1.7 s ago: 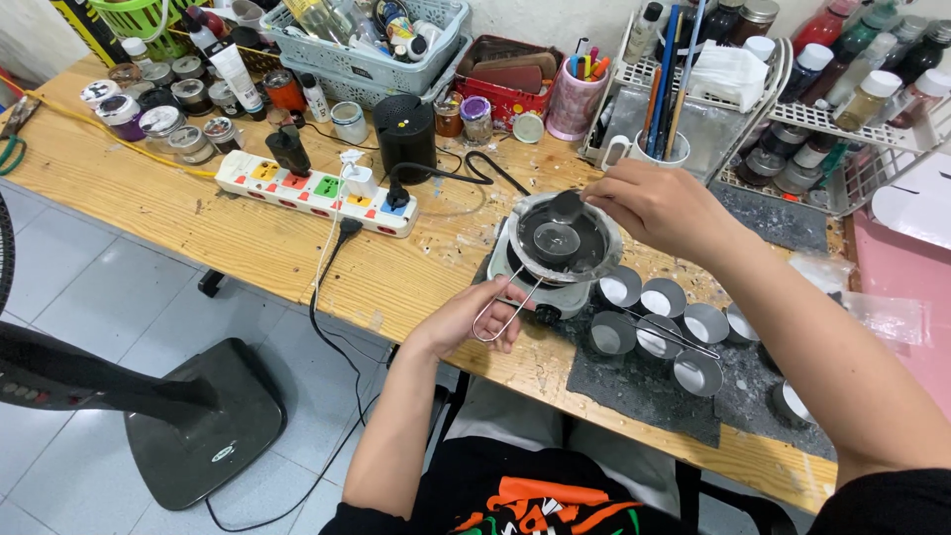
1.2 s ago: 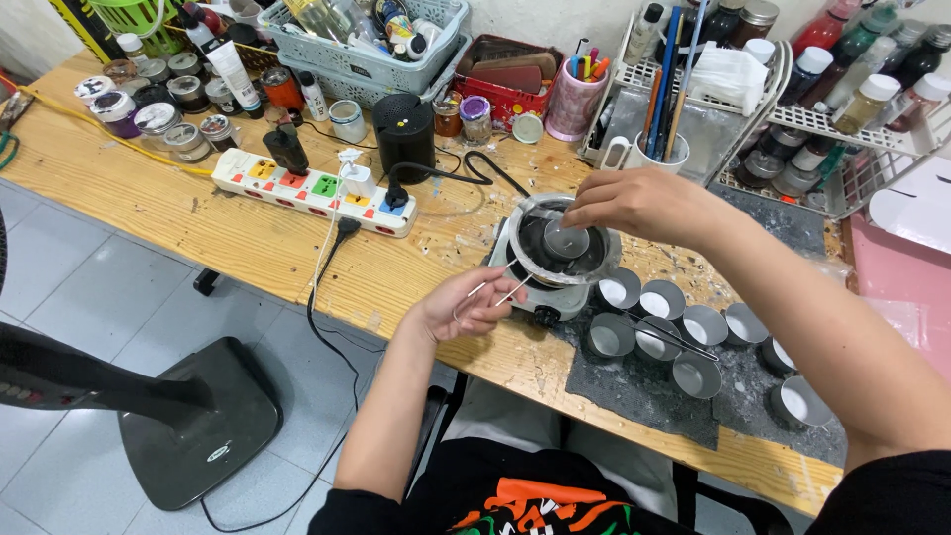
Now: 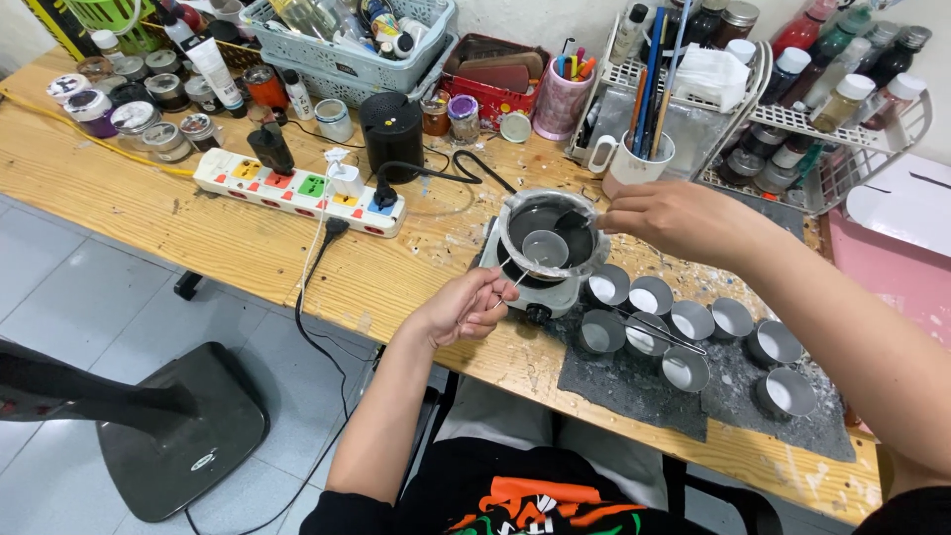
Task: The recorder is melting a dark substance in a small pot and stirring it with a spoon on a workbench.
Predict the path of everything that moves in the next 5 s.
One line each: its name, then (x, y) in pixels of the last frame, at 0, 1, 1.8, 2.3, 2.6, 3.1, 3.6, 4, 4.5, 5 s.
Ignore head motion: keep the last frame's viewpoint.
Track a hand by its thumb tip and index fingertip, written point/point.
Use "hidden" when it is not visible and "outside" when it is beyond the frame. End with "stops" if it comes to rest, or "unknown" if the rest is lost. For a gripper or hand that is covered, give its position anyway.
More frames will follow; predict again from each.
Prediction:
metal spoon: (588, 220) (599, 230) (644, 205) (650, 217) (626, 237) (635, 206) (608, 219) (606, 226) (601, 222) (562, 251)
small metal tealight cup: (544, 250) (535, 235) (557, 233) (557, 233) (557, 233) (557, 233) (558, 237) (561, 235) (560, 246) (550, 252)
left hand: (496, 269)/(508, 299) (511, 277)/(524, 309) (506, 273)/(516, 307) (509, 279)/(522, 312) (515, 279)/(529, 313) (523, 287)/(544, 319) (537, 288)/(563, 317) (544, 289)/(574, 318) stops
right hand: (636, 230)/(601, 221) (624, 244)/(611, 228) (710, 229)/(696, 223) (706, 253)/(698, 247) (679, 270)/(673, 265) (674, 242)/(670, 232) (640, 265)/(628, 245) (622, 258)/(619, 240) (620, 247)/(614, 230) (569, 249)/(581, 244)

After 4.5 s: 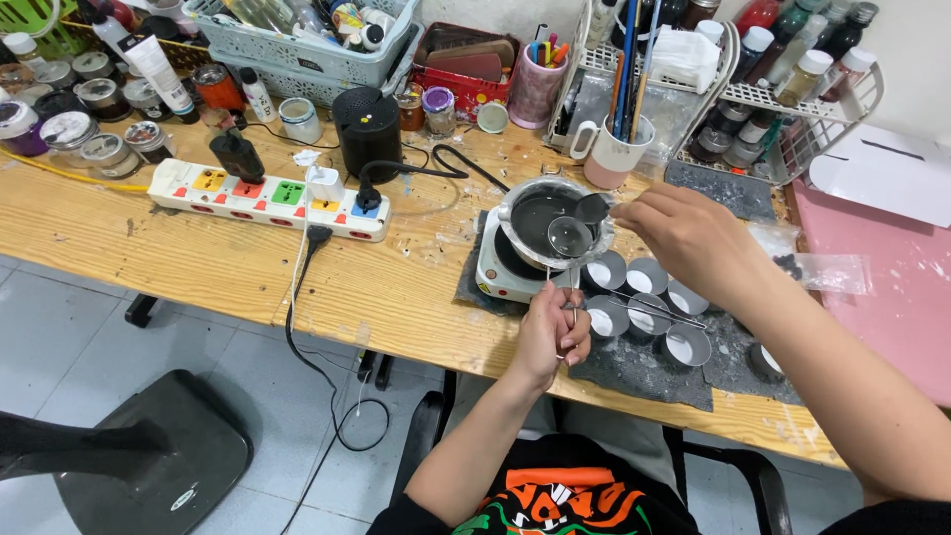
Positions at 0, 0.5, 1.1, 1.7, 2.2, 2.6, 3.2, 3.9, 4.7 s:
metal spoon: (606, 208) (571, 241) (583, 219) (595, 196) (603, 213) (616, 230) (601, 190) (590, 201) (616, 223)
small metal tealight cup: (569, 236) (561, 242) (540, 235) (540, 215) (552, 211) (565, 214) (578, 229) (573, 244) (571, 242)
left hand: (545, 281)/(578, 308) (547, 283)/(579, 310) (545, 282)/(577, 309) (544, 280)/(579, 306) (537, 280)/(575, 304) (550, 296)/(582, 310) (551, 302)/(576, 314) stops
right hand: (627, 232)/(621, 215) (578, 239)/(589, 232) (583, 222)/(599, 222) (608, 177)/(615, 178) (637, 214)/(632, 213) (653, 231)/(646, 233) (626, 217)/(620, 205) (640, 169)/(617, 182) (670, 201)/(651, 209)

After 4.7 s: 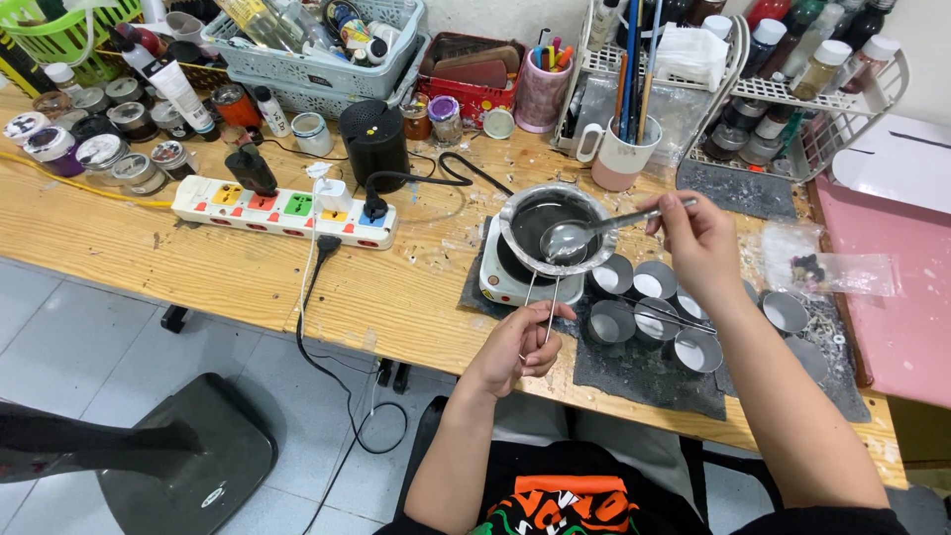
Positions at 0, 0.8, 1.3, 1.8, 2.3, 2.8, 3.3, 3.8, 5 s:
metal spoon: (611, 224) (586, 213) (567, 196) (589, 211) (589, 247) (591, 241) (597, 240) (593, 219) (578, 208)
small metal tealight cup: (565, 245) (559, 247) (561, 244) (557, 238) (548, 232) (545, 244) (550, 247) (543, 241) (560, 235)
right hand: (665, 201)/(646, 209) (610, 225)/(604, 216) (578, 161)/(568, 185) (632, 178)/(618, 190) (612, 240)/(605, 244) (640, 221)/(616, 230) (644, 227)/(623, 231) (634, 236)/(624, 230) (602, 225)/(594, 215)

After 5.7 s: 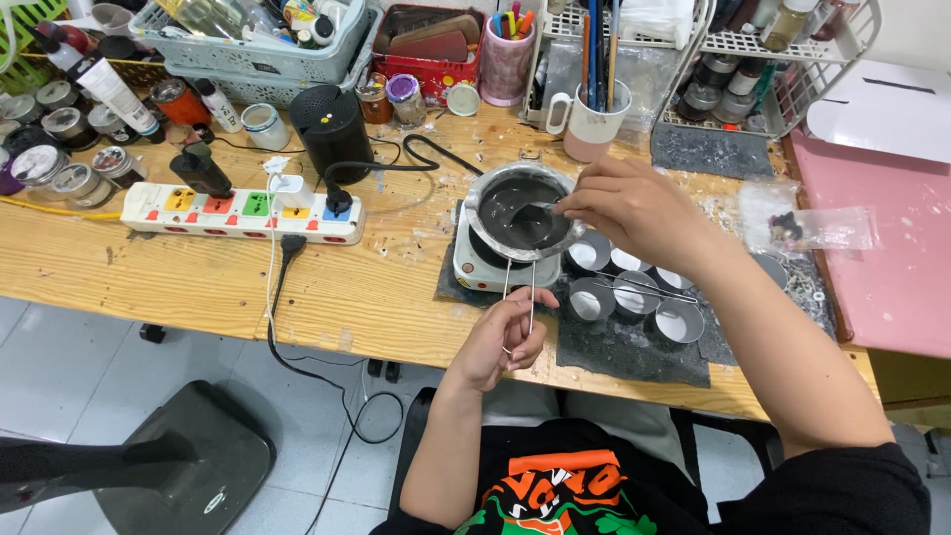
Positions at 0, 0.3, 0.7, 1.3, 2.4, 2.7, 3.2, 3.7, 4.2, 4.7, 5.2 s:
metal spoon: (544, 210) (540, 201) (556, 206) (535, 213) (529, 218) (527, 217) (565, 220) (564, 220) (562, 223) (574, 228) (558, 239)
small metal tealight cup: (532, 224) (533, 222) (539, 225) (531, 228) (517, 228) (516, 227) (517, 228) (520, 217) (526, 204) (540, 217) (538, 225)
right hand: (573, 223)/(562, 209) (571, 217)/(558, 206) (585, 219)/(575, 206) (548, 227)/(549, 215) (547, 234)/(546, 225) (541, 225)/(545, 217) (595, 235)/(593, 233) (582, 202)/(580, 212) (607, 191)/(584, 207) (628, 198)/(606, 210) (581, 247)/(576, 242)

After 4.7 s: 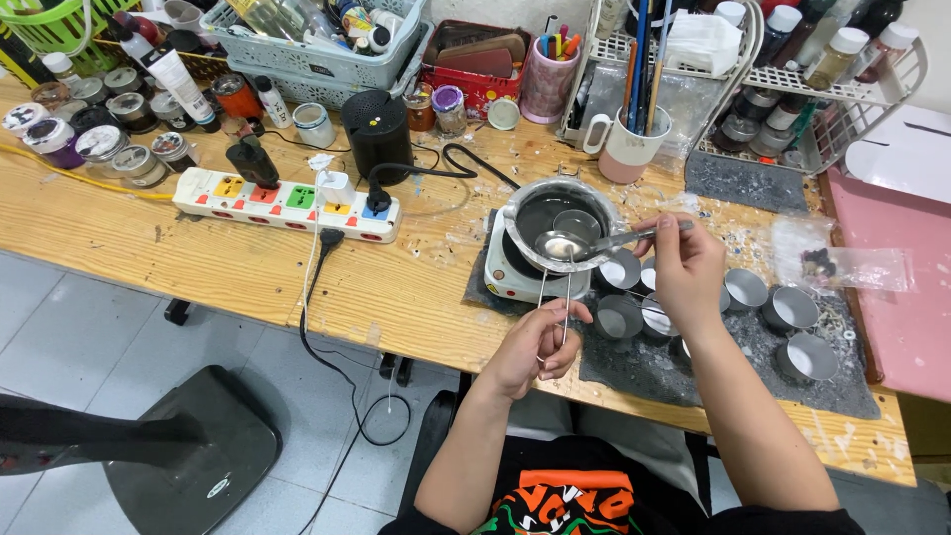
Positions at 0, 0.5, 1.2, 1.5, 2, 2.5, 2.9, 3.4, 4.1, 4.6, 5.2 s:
metal spoon: (608, 242) (595, 250) (595, 244) (601, 242) (607, 215) (600, 249) (597, 243) (591, 236) (575, 252) (572, 259) (582, 247)
small metal tealight cup: (575, 229) (577, 235) (556, 222) (546, 235) (546, 220) (545, 221) (546, 221) (544, 232) (546, 238) stops
right hand: (665, 217)/(641, 227) (617, 259)/(613, 255) (636, 228)/(614, 235) (651, 227)/(627, 232) (659, 229)/(644, 225) (621, 247)/(616, 250) (644, 225)/(618, 231) (639, 231)/(617, 232) (598, 273)/(587, 261) (585, 287)/(579, 273) (625, 250)/(610, 250)

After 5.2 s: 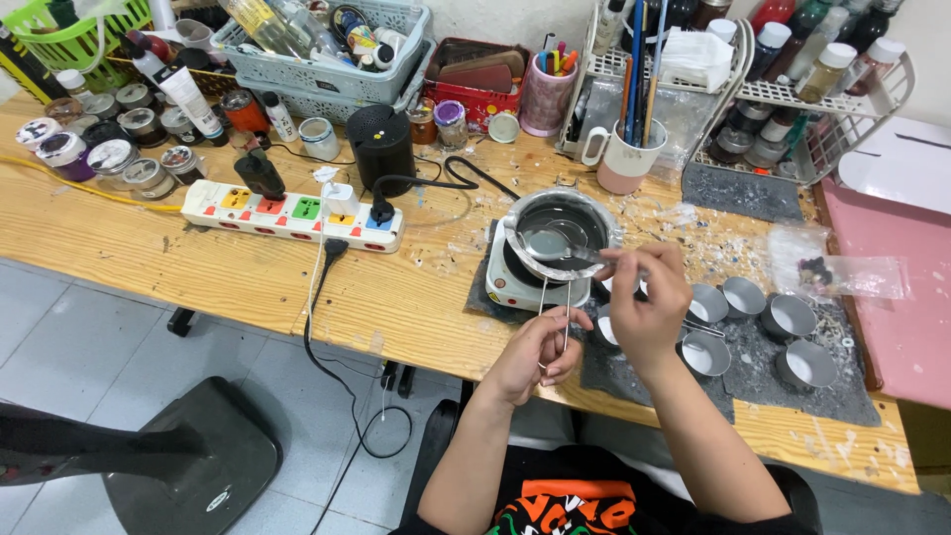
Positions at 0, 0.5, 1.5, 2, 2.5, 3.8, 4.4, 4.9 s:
small metal tealight cup: (547, 245) (544, 242) (568, 244) stops
metal tweezers: (703, 328) (703, 328) (658, 316) (653, 345) (533, 339) (492, 328) (582, 356) (670, 383)
left hand: (559, 315)/(584, 329) (560, 315)/(587, 328) (574, 323)/(598, 328) (558, 337)/(583, 336) (477, 293)/(500, 294) (467, 290)/(493, 293) (471, 291)/(498, 295) (484, 295)/(509, 298)
right hand: (622, 256)/(607, 257) (649, 242)/(625, 246) (669, 314)/(676, 299) (645, 349)/(653, 333) (524, 338)/(532, 326) (499, 338)/(503, 335) (507, 344)/(501, 328) (646, 375)/(651, 364)

